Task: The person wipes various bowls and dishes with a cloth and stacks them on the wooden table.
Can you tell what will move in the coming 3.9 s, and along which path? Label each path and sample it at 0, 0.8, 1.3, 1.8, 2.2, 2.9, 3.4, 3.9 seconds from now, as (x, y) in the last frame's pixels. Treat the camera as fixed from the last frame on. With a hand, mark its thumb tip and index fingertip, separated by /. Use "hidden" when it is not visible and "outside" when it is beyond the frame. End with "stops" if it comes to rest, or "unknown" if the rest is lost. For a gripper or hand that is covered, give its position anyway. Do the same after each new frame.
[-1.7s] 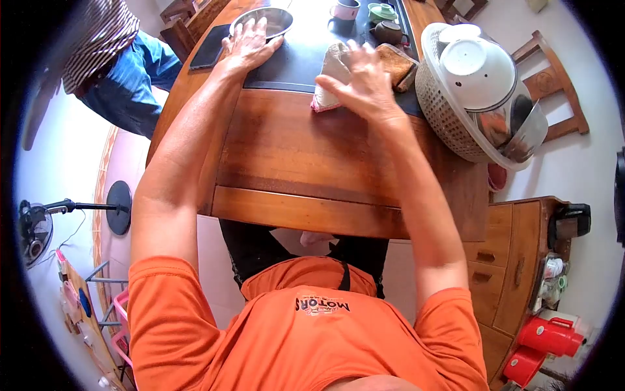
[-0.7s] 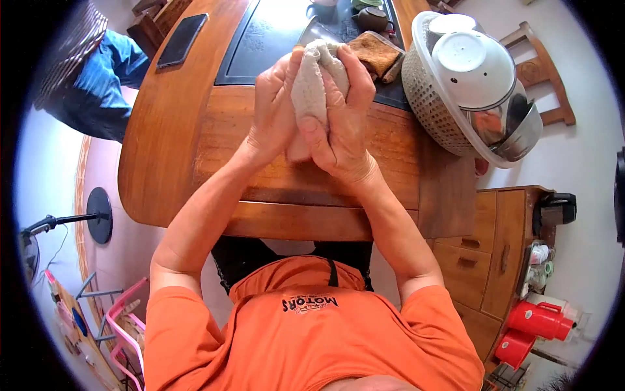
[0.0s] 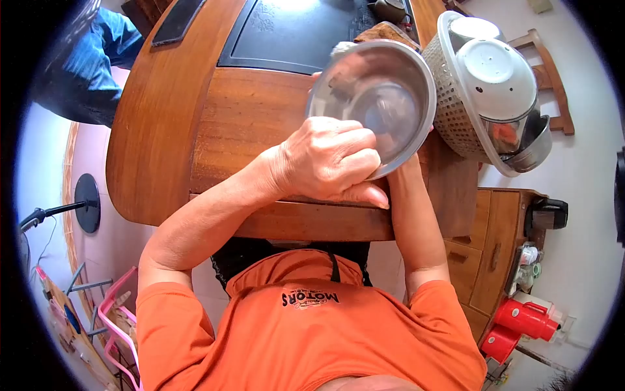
stainless steel bowl: (372, 108) (329, 67) (330, 65) (323, 61) (332, 104) (349, 92) (342, 99) (345, 117)
white cloth with pink trim: (342, 49) (370, 92) (378, 94) (377, 83) (348, 91) (333, 84) (318, 115) (342, 91)
left hand: (382, 199)/(347, 165) (338, 114)/(334, 106) (340, 63)/(316, 10) (288, 33)/(305, 36) (320, 49)/(343, 61) (321, 55)/(338, 64) (313, 52)/(335, 60) (338, 73)/(347, 73)
right hand: (384, 71)/(351, 67) (374, 72)/(368, 55) (372, 81)/(374, 58) (372, 69)/(387, 52) (336, 93)/(370, 48) (315, 107)/(333, 65) (310, 127)/(318, 107) (340, 84)/(358, 47)

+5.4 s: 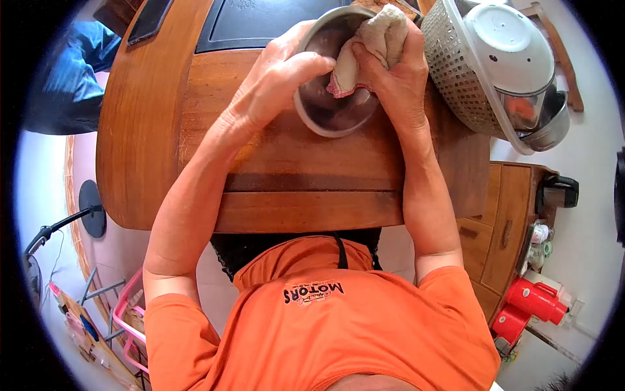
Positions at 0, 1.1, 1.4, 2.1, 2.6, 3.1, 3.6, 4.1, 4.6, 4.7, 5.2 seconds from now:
stainless steel bowl: (339, 72) (342, 85) (333, 58) (318, 22) (369, 70) (324, 17) (309, 20) (272, 45) (284, 37) (288, 35) (305, 39)
white cloth with pink trim: (371, 49) (377, 53) (363, 53) (341, 96) (334, 99) (325, 103) (342, 86) (349, 81) (369, 81) (368, 80) (379, 67)
left hand: (329, 63)/(337, 38) (336, 65)/(344, 36) (316, 45)/(318, 4) (242, 23)/(250, 16) (321, 38)/(329, 31) (275, 18)/(277, 7) (306, 48)/(286, 13) (313, 59)/(311, 45) (257, 24)/(281, 15) (227, 8)/outside outside
right hand: (357, 45)/(389, 17) (357, 53)/(394, 22) (354, 44)/(381, 24) (358, 57)/(353, 33) (370, 47)/(344, 33) (333, 57)/(318, 42) (349, 57)/(336, 37) (347, 51)/(333, 39) (366, 51)/(348, 42) (366, 51)/(351, 41) (381, 33)/(373, 29)

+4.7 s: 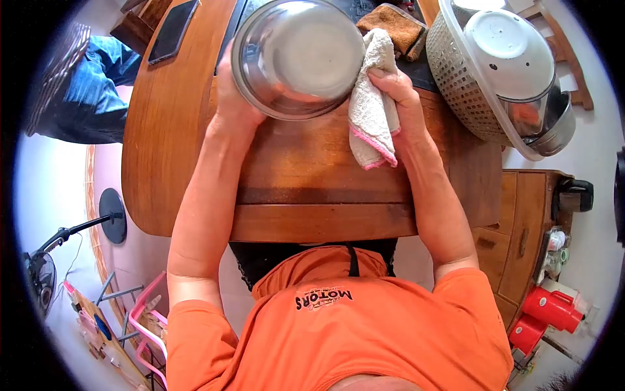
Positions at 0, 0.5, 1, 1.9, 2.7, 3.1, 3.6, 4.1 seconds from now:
stainless steel bowl: (298, 59) (313, 62) (329, 78) (306, 58) (327, 86) (322, 95) (319, 94) (323, 106)
white cloth with pink trim: (374, 99) (385, 85) (401, 87) (297, 90) (415, 84) (358, 100) (310, 132) (334, 119)
left hand: (240, 35)/(276, 25) (244, 24)/(288, 22) (256, 32)/(288, 44) (247, 29)/(300, 34) (284, 31)/(323, 59) (277, 27)/(326, 53) (246, 24)/(337, 37) (255, 26)/(348, 51)
right hand: (370, 71)/(356, 61) (384, 52)/(377, 48) (412, 47)/(396, 41) (296, 115)/(285, 98) (397, 43)/(391, 41) (359, 52)/(364, 29) (280, 105)/(288, 31) (289, 94)/(316, 50)

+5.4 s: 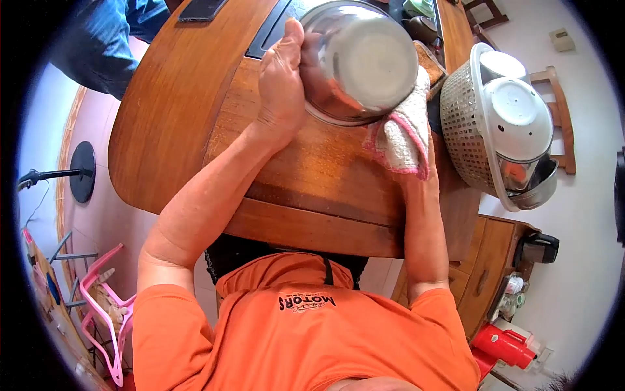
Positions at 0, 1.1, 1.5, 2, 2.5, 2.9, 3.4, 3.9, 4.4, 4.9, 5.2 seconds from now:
stainless steel bowl: (355, 64) (355, 133) (352, 92) (342, 70) (365, 70) (363, 89) (362, 91) (365, 90) (343, 72) (356, 82) (370, 84)
white cloth with pink trim: (405, 125) (425, 119) (426, 118) (386, 120) (411, 117) (403, 121) (391, 128) (343, 134) (372, 117) (413, 125) (428, 126)
left hand: (287, 21)/(325, 41) (370, 77)/(370, 93) (324, 29)/(338, 48) (285, 19)/(314, 21) (328, 26)/(363, 48) (340, 37)/(364, 67) (340, 37)/(364, 70) (339, 39)/(377, 72) (300, 16)/(348, 38) (306, 16)/(354, 39) (317, 29)/(344, 53)
right hand: (418, 89)/(390, 81) (409, 86)/(398, 81) (417, 81)/(393, 85) (407, 107)/(381, 92) (448, 89)/(404, 72) (430, 84)/(403, 74) (392, 103)/(414, 72) (329, 127)/(352, 78) (391, 86)/(397, 63) (423, 79)/(393, 74) (430, 80)/(406, 81)

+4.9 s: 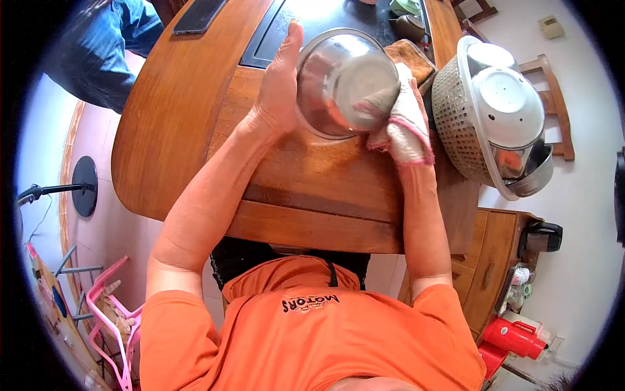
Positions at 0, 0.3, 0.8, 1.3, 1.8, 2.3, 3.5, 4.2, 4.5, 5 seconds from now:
stainless steel bowl: (346, 83) (359, 84) (359, 75) (370, 84) (380, 96) (340, 68) (354, 84) (368, 97) (372, 111) (366, 100)
white cloth with pink trim: (404, 120) (419, 121) (406, 116) (405, 114) (433, 125) (409, 101) (381, 90) (396, 92) (389, 96) (360, 133)
left hand: (292, 23)/(340, 42) (303, 35)/(331, 55) (370, 76)/(332, 27) (377, 134)/(393, 62) (381, 128)/(375, 43) (301, 27)/(339, 37) (326, 38)/(359, 52) (345, 51)/(380, 76) (358, 64)/(389, 90) (337, 49)/(361, 68)
right hand: (411, 75)/(382, 72) (418, 76)/(395, 79) (423, 83)/(398, 74) (419, 79)/(403, 75) (448, 82)/(417, 75) (432, 96)/(431, 76) (393, 94)/(410, 72) (402, 89)/(421, 79) (381, 97)/(402, 76) (383, 147)/(363, 130)

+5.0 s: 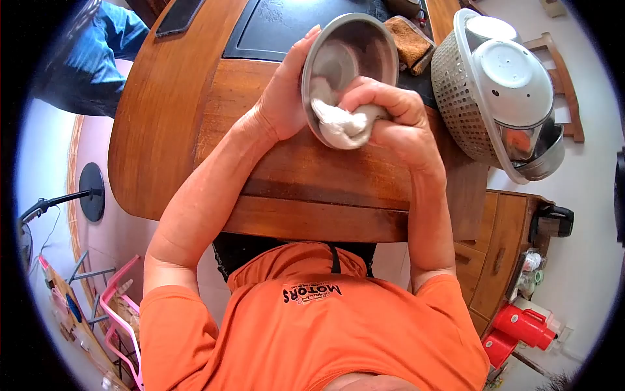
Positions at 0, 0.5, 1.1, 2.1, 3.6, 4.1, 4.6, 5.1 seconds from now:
stainless steel bowl: (349, 80) (343, 74) (336, 68) (350, 79) (369, 56) (353, 88) (352, 70) (343, 97)
white cloth with pink trim: (343, 117) (380, 65) (346, 90) (337, 83) (382, 70) (373, 74) (370, 71) (361, 78)
left hand: (310, 30)/(340, 47) (308, 25)/(349, 39) (315, 34)/(339, 53) (310, 27)/(351, 42) (373, 97)/(349, 20) (341, 73)/(348, 35) (360, 76)/(342, 22) (335, 60)/(349, 50)
right hand: (371, 130)/(345, 113) (392, 65)/(410, 42) (353, 85)/(352, 60) (338, 111)/(329, 69) (381, 64)/(384, 57) (371, 71)/(383, 61) (359, 73)/(376, 57) (354, 80)/(375, 56)

